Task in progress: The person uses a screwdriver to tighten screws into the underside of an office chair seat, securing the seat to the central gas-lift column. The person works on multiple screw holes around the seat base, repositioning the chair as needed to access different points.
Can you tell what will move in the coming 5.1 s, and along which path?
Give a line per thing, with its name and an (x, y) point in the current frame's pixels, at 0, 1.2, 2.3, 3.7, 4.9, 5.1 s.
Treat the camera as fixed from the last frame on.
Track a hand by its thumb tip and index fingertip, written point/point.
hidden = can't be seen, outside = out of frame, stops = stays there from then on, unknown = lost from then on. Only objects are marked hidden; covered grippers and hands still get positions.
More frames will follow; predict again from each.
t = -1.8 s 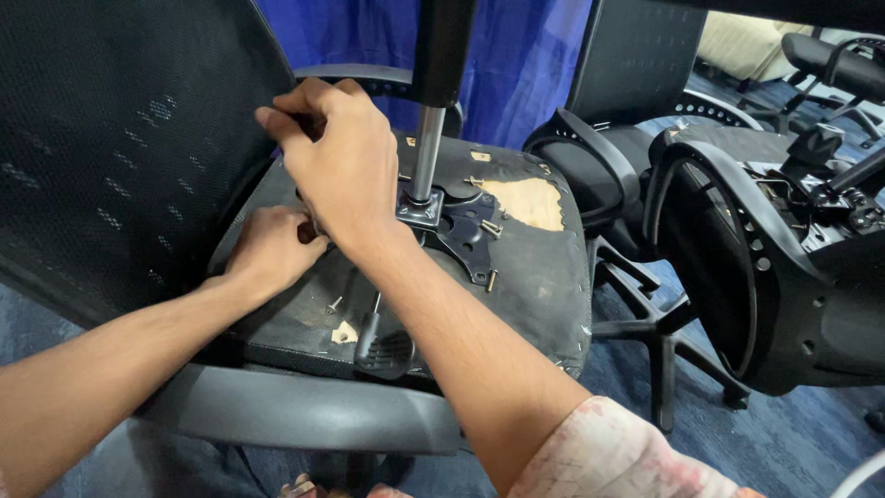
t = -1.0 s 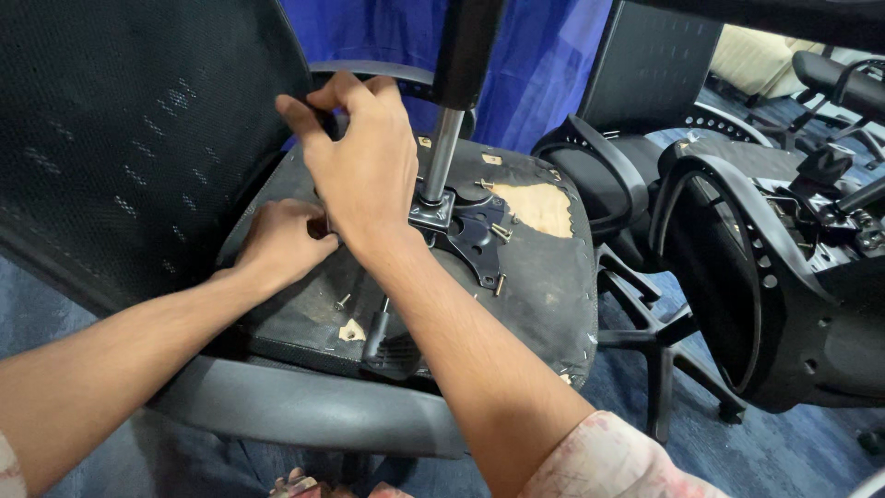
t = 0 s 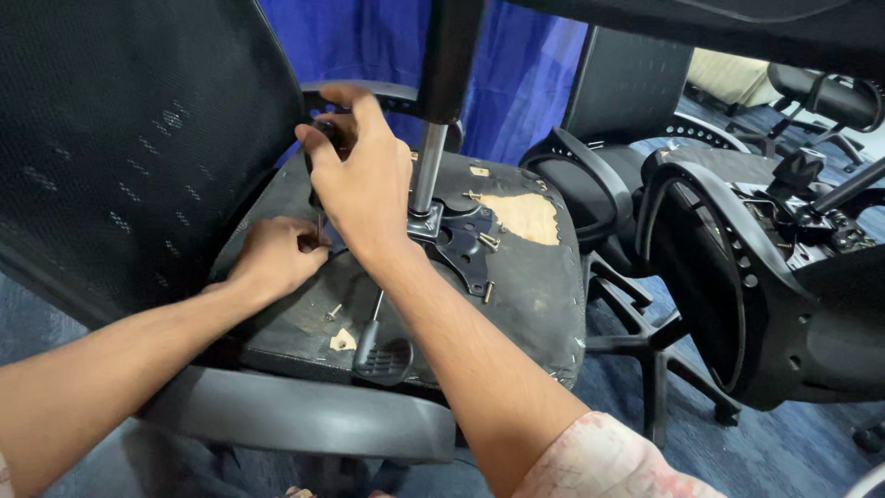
right hand: (306, 127)/(326, 102) (299, 134)/(316, 124) (300, 127)/(304, 112) (283, 138)/(307, 125) (317, 131)/(319, 114) (295, 132)/(310, 129)

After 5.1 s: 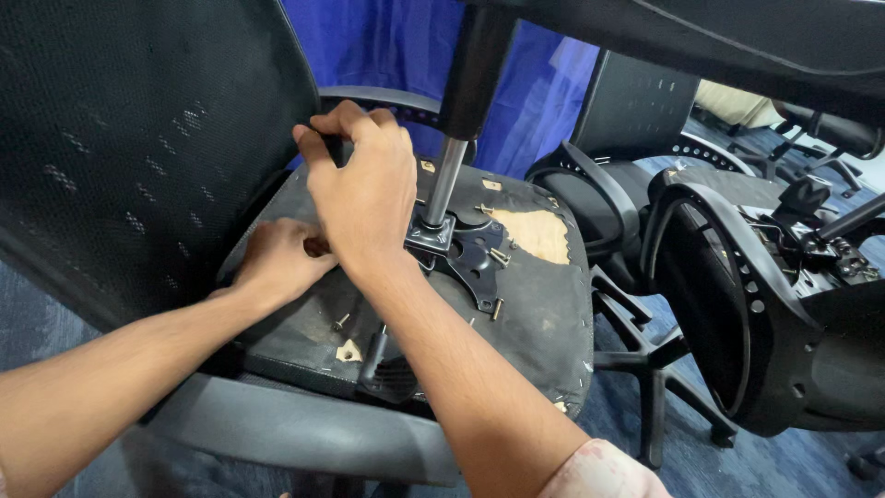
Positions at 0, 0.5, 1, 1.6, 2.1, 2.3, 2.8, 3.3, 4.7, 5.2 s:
black-handled screwdriver: (339, 155) (339, 155) (346, 152) (318, 169) (330, 155) (325, 140) (328, 130) (333, 149) stops
right hand: (307, 135)/(322, 131) (310, 129)/(316, 118) (324, 131)/(334, 112) (296, 152)/(301, 126) (300, 131)/(329, 118) (298, 127)/(307, 102) (311, 131)/(315, 100) (312, 125)/(315, 101) (309, 134)/(319, 104) (291, 137)/(313, 121)

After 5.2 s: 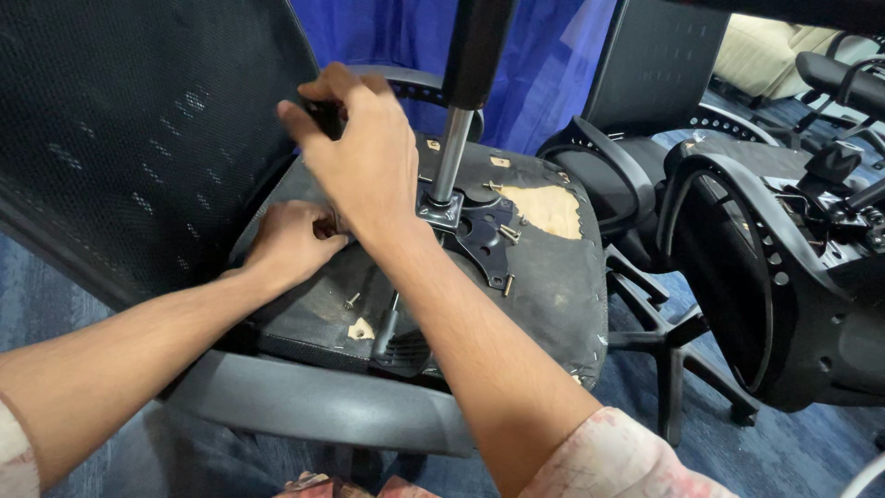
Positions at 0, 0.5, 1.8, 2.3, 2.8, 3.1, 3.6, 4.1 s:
black-handled screwdriver: (332, 129) (334, 158) (331, 126) (334, 157) (340, 161) (344, 140) (340, 141) (348, 142)
right hand: (292, 111)/(314, 95) (318, 101)/(327, 79) (292, 110)/(306, 98) (299, 115)/(312, 100) (322, 109)/(333, 92) (322, 114)/(334, 100) (316, 114)/(332, 101) (311, 115)/(326, 103)

